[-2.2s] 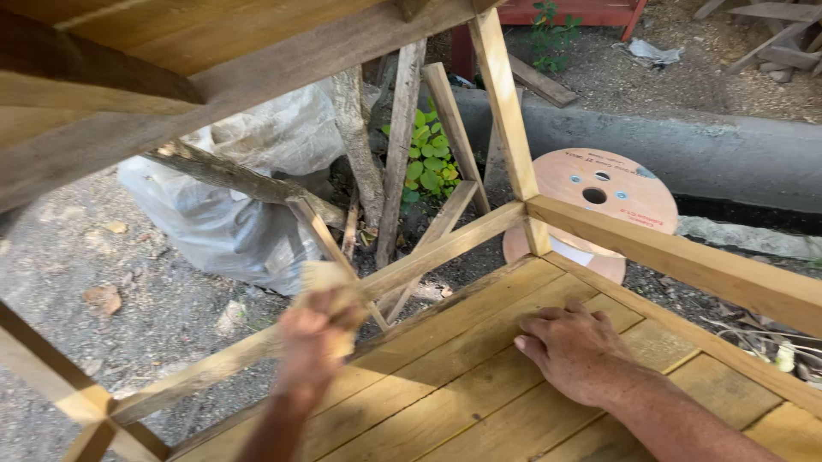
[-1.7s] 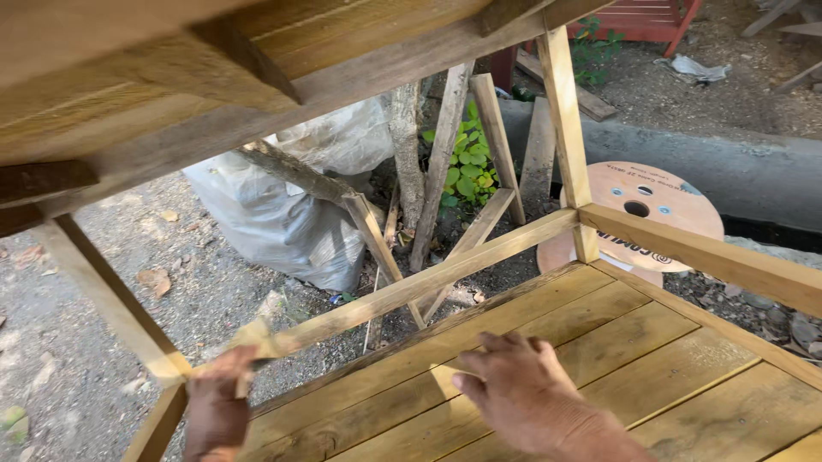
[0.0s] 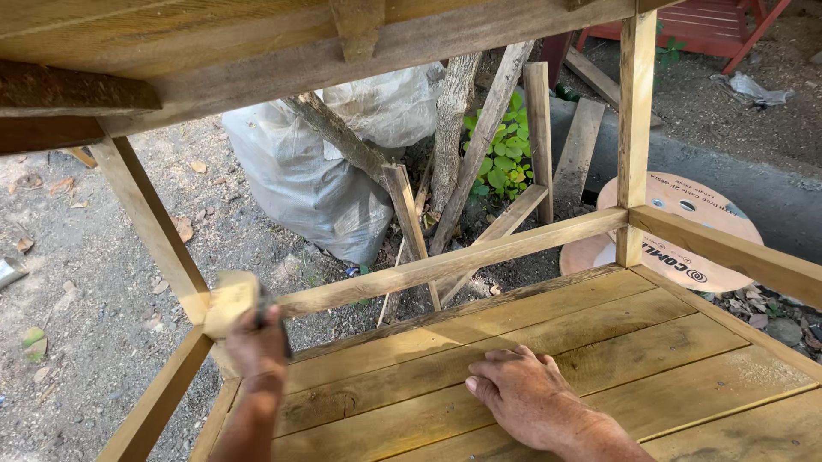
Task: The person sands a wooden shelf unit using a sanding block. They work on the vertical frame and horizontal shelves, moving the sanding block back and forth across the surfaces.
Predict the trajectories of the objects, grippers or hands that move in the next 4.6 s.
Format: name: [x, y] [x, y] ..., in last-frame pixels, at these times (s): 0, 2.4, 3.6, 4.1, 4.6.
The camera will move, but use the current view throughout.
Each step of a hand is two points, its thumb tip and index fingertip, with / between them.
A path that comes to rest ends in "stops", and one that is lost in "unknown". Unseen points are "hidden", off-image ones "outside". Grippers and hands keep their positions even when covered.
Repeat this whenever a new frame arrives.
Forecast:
folded tan and black sandpaper pad: [236, 308] [328, 288] [389, 337] [363, 331] [320, 337]
left hand: [285, 294]/[282, 282] [362, 279]/[352, 264] [409, 351]/[413, 341] [400, 334]/[391, 332] [355, 337]/[342, 329]

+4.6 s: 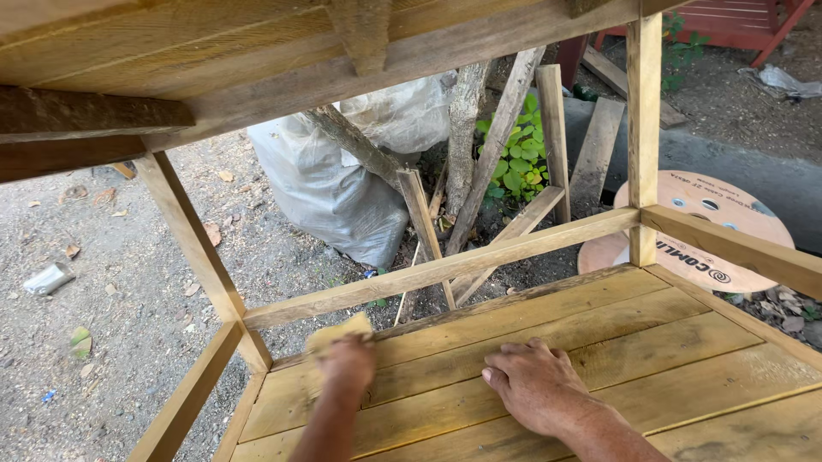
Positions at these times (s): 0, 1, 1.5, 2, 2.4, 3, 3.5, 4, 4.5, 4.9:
folded tan and black sandpaper pad: [339, 336] [287, 367] [312, 361] [392, 331] [480, 305] [533, 299] [495, 291] [500, 286] [502, 289] [521, 284]
left hand: [372, 336]/[360, 329] [325, 381]/[306, 370] [334, 365]/[328, 369] [406, 335]/[401, 333] [511, 308]/[500, 308] [564, 307]/[556, 312] [531, 292]/[526, 297] [537, 288]/[525, 290] [528, 293]/[523, 276] [551, 277]/[548, 282]
right hand: [486, 374]/[492, 367] [490, 371]/[493, 358] [501, 368]/[495, 351] [509, 367]/[497, 351] [521, 366]/[514, 349] [621, 335]/[621, 323] [620, 316]/[616, 312] [683, 312]/[675, 310] [676, 297]/[668, 299] [673, 294]/[666, 303]

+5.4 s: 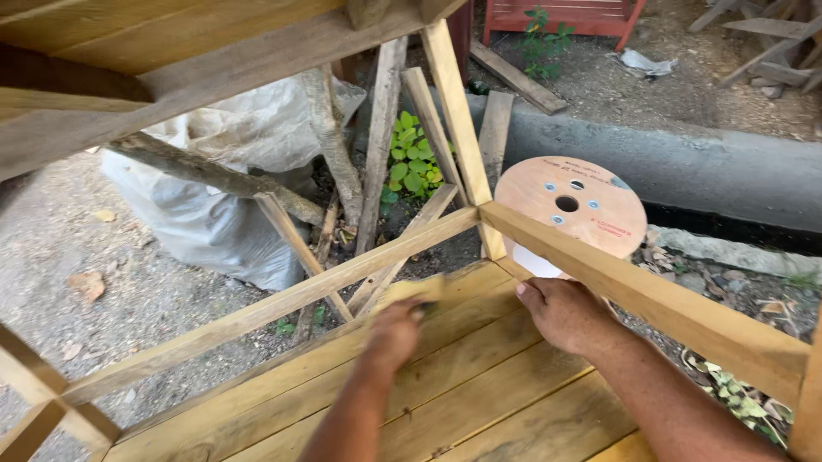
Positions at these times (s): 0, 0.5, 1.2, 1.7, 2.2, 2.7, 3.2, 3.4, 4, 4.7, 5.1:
folded tan and black sandpaper pad: [411, 294] [470, 281] [449, 297] [324, 341] [269, 362] [451, 289] [300, 354] [375, 337] [325, 375] [299, 394] [223, 430]
left hand: [422, 304]/[423, 288] [476, 291]/[485, 288] [467, 326]/[477, 305] [352, 335]/[345, 333] [301, 361]/[297, 370] [475, 301]/[461, 287] [336, 364]/[327, 353] [394, 352]/[403, 336] [344, 387]/[351, 358] [311, 423]/[320, 398] [245, 449]/[245, 429]
right hand: [520, 288]/[525, 297] [519, 289]/[525, 297] [520, 294]/[532, 301] [519, 294]/[530, 303] [517, 295]/[527, 301] [490, 299]/[488, 262] [473, 309]/[472, 275] [473, 334]/[470, 292] [363, 378]/[372, 337] [342, 389]/[364, 359] [341, 391]/[362, 361]

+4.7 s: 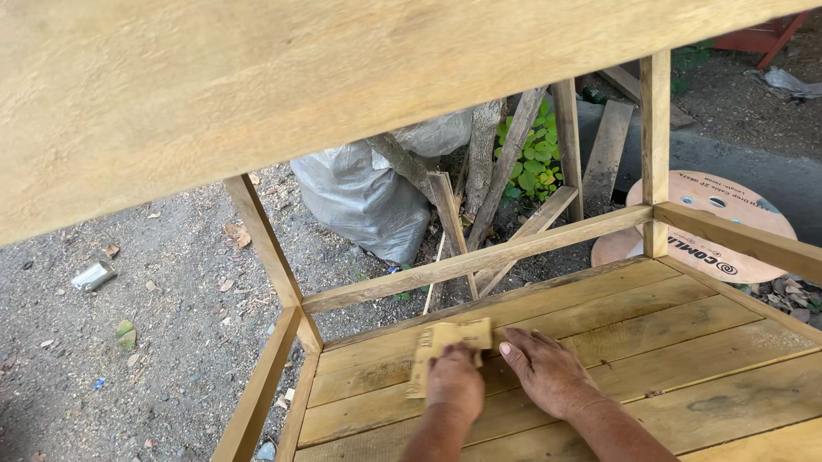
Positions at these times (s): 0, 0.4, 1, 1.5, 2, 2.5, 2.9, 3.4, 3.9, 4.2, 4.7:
folded tan and black sandpaper pad: [448, 346] [383, 363] [430, 380] [449, 361] [449, 365] [433, 345] [414, 345] [381, 337] [371, 331] [386, 330] [385, 336]
left hand: [460, 372]/[464, 354] [403, 382]/[398, 367] [447, 399]/[445, 405] [405, 355]/[409, 328] unknown
right hand: [504, 345]/[511, 327] [504, 346]/[509, 329] [502, 347]/[504, 324] [480, 367]/[478, 367] [426, 395]/[416, 377] [409, 378]/[406, 369] [379, 377]/[377, 369] [333, 366]/[332, 357] [327, 361]/[327, 352] [328, 354]/[328, 341] [327, 366]/[316, 356]

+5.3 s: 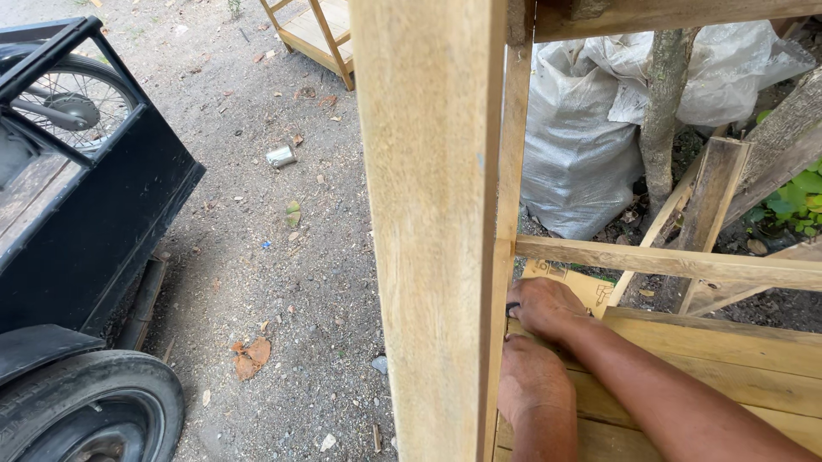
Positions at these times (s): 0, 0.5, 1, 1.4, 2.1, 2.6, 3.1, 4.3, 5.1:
folded tan and black sandpaper pad: [565, 286] [561, 282] [565, 286] [584, 306] [555, 283] [583, 311] [670, 329] [761, 355] [551, 333]
left hand: [534, 359]/[522, 359] [528, 352]/[515, 352] [525, 348]/[523, 357] [513, 336]/[499, 341] [504, 335]/[498, 334] [508, 334]/[504, 344] [508, 341]/[508, 342] [534, 370]/[500, 336] [546, 410]/[506, 383]
right hand: [504, 312]/[490, 300] [506, 312]/[498, 303] [505, 303]/[486, 295] [511, 321]/[497, 318] [511, 304]/[495, 301] [506, 325]/[484, 315] [656, 360]/[623, 331] [719, 383]/[700, 355] [531, 361]/[523, 344]

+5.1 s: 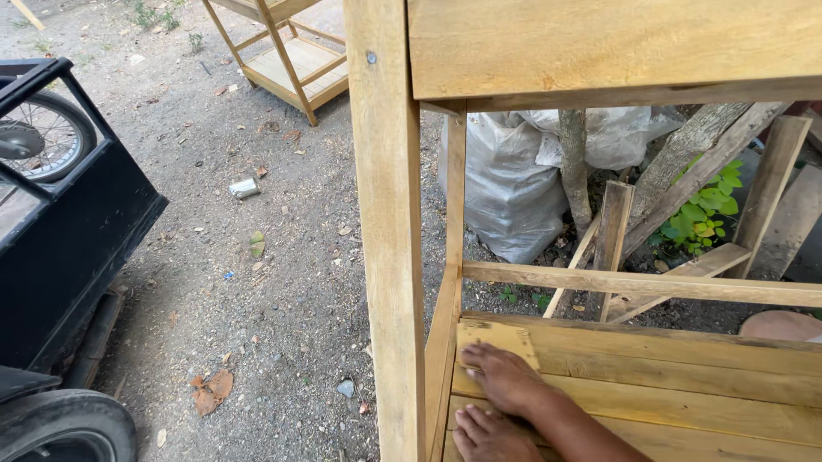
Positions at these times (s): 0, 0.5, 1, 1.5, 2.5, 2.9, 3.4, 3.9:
folded tan and black sandpaper pad: [496, 343] [490, 338] [487, 331] [487, 337] [589, 350] [590, 349] [551, 346] [517, 343]
left hand: [492, 408]/[459, 389] [516, 401]/[477, 387] [514, 401]/[478, 386] [511, 401]/[476, 385] [506, 412]/[477, 404] [503, 410]/[481, 404] [496, 404]/[466, 379] [499, 403]/[473, 381]
right hand: [480, 368]/[473, 355] [464, 359]/[459, 348] [463, 354]/[457, 342] [455, 365]/[448, 348] [561, 373]/[551, 356] [583, 376]/[556, 356] [539, 377]/[522, 350] [509, 372]/[489, 347]

